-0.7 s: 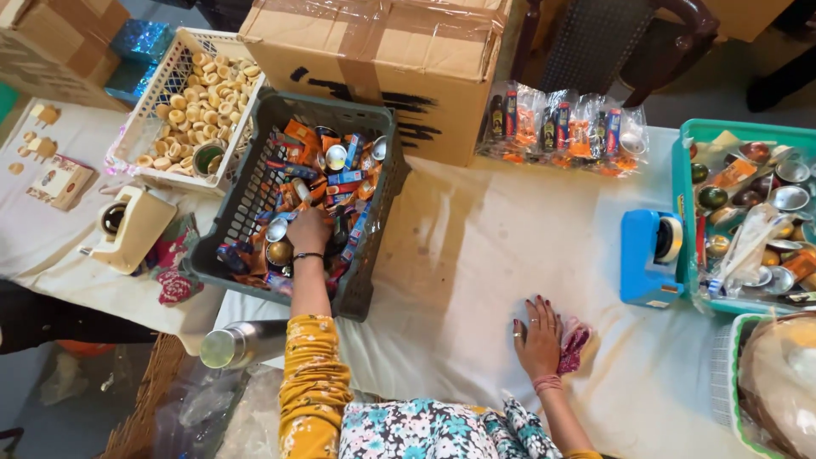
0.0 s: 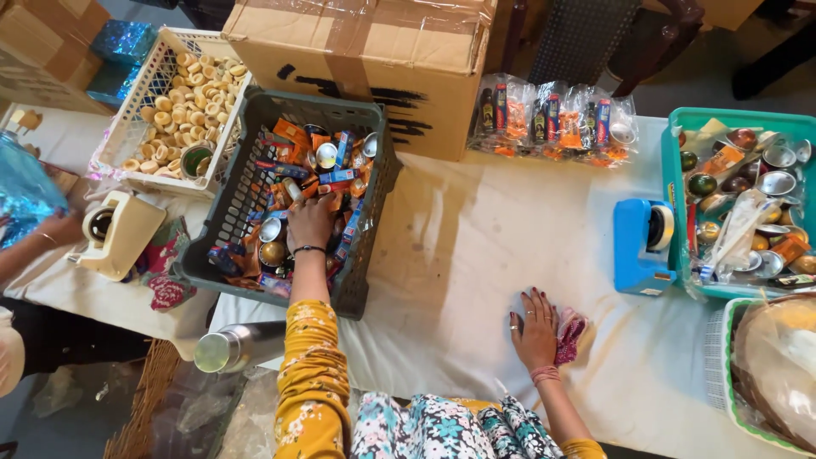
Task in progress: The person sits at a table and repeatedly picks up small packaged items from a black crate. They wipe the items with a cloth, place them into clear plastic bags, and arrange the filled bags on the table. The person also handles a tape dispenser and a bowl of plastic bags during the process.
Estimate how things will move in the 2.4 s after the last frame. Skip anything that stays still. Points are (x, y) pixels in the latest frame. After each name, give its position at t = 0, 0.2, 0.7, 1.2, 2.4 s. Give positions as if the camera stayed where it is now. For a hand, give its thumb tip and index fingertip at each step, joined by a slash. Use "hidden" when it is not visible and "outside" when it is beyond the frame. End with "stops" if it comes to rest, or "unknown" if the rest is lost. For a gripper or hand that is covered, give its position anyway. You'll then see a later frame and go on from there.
small orange packet: hidden hidden (434, 231) (510, 289) (499, 285)
left hand: (329, 211)/(331, 193) (330, 209)/(329, 193) (427, 245)/(425, 244) (347, 208)/(358, 197) (344, 227)/(347, 216)
right hand: (514, 314)/(524, 293) (513, 314)/(524, 293) (515, 293)/(518, 281) (518, 279)/(513, 275) (531, 304)/(550, 287)

